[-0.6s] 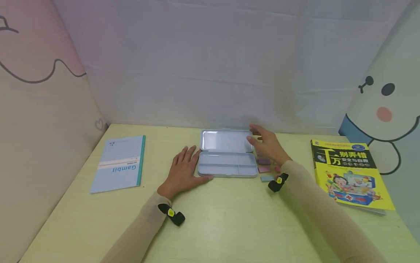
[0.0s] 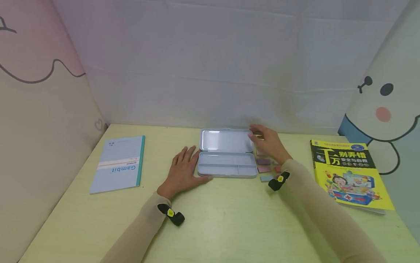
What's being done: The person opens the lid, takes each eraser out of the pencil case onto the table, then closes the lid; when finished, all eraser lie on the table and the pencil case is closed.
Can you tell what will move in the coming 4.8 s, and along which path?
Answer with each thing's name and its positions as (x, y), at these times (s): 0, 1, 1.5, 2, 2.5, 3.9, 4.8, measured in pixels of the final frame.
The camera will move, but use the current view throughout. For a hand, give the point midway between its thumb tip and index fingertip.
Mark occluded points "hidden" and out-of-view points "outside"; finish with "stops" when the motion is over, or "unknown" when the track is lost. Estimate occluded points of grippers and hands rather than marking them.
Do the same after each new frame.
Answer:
light blue pencil case: (227, 154) (228, 154) (228, 158) (227, 162) stops
right hand: (249, 130) (258, 129) (256, 135) (250, 147) (247, 158) (247, 165) (246, 167)

